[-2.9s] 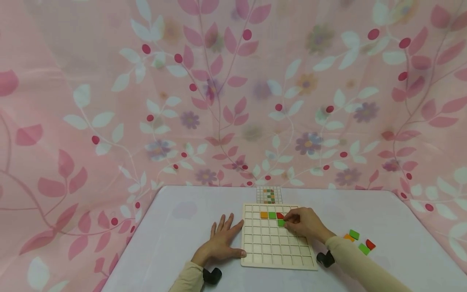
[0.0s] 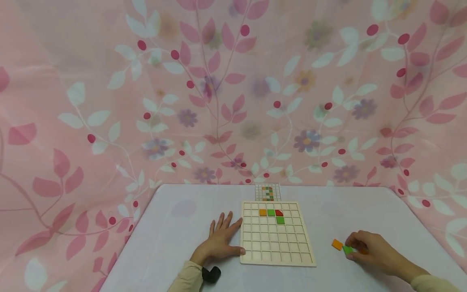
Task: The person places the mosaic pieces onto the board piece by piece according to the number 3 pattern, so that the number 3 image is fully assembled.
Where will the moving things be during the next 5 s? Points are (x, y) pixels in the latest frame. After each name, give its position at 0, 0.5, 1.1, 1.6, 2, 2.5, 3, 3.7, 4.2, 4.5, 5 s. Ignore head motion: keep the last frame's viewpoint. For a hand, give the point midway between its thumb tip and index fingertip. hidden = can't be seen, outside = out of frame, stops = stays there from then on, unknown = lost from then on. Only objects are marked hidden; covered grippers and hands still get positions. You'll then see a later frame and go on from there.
orange square tile: (337, 244) (333, 242) (328, 239) (315, 231) (303, 226) (293, 222) (287, 221) (282, 226) stops
green square tile: (349, 251) (340, 245) stops
right hand: (346, 254) (337, 248) (327, 243) (314, 235) (303, 229) (292, 225) (287, 224) (283, 229) stops

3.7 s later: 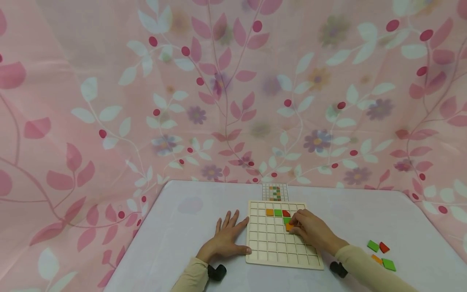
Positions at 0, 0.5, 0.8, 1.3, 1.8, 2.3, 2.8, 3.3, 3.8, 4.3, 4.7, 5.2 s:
right hand: (290, 230) (289, 231) (288, 231) (288, 231) (288, 232) (287, 232) (296, 228) (328, 239) (348, 250) stops

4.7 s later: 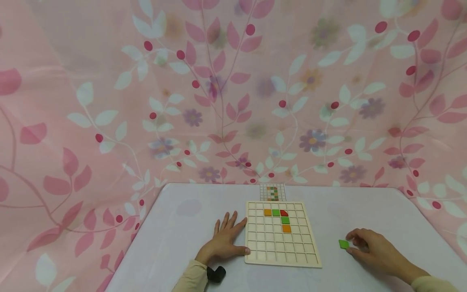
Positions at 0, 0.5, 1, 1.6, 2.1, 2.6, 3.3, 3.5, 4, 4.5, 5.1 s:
green square tile: (344, 244) (343, 243) (334, 236) (311, 231) (296, 228) (287, 225) (278, 227) stops
right hand: (347, 248) (346, 249) (337, 241) (313, 234) (298, 230) (288, 227) (280, 229) stops

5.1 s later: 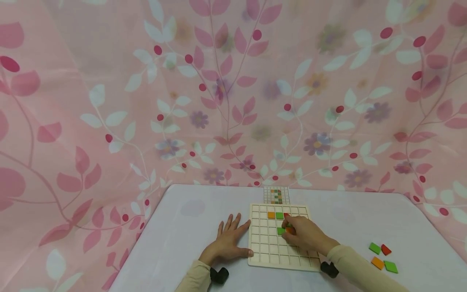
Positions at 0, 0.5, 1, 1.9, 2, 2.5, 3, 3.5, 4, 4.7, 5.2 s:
green square tile: hidden hidden hidden (379, 251) (379, 251) (379, 251) (375, 248) (357, 242) (337, 237) (316, 237) (303, 237)
right hand: (282, 234) (297, 226) (333, 234) (375, 250) (379, 251) (381, 254) (377, 254) (359, 246) (340, 241) (317, 241) (304, 242)

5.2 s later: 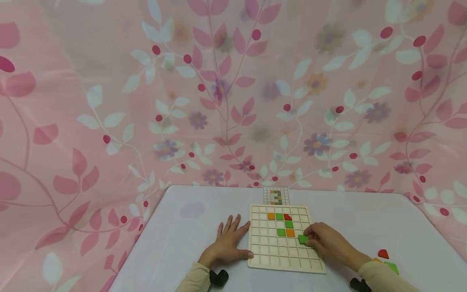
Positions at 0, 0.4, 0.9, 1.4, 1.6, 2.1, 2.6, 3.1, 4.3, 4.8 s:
green square tile: (304, 238) (298, 241) (294, 242) stops
right hand: (304, 243) (299, 244) (295, 246) (293, 247) (293, 247) (293, 247) (292, 247) (292, 246) stops

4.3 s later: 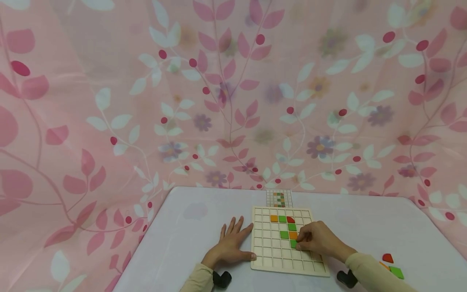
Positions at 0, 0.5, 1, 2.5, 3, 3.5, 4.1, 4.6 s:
red cut-corner tile: (387, 258) (387, 258) (387, 258) (387, 258) (403, 268) (399, 265) (393, 263) (393, 262)
right hand: (296, 249) (297, 246) (316, 242) (385, 265) (389, 269) stops

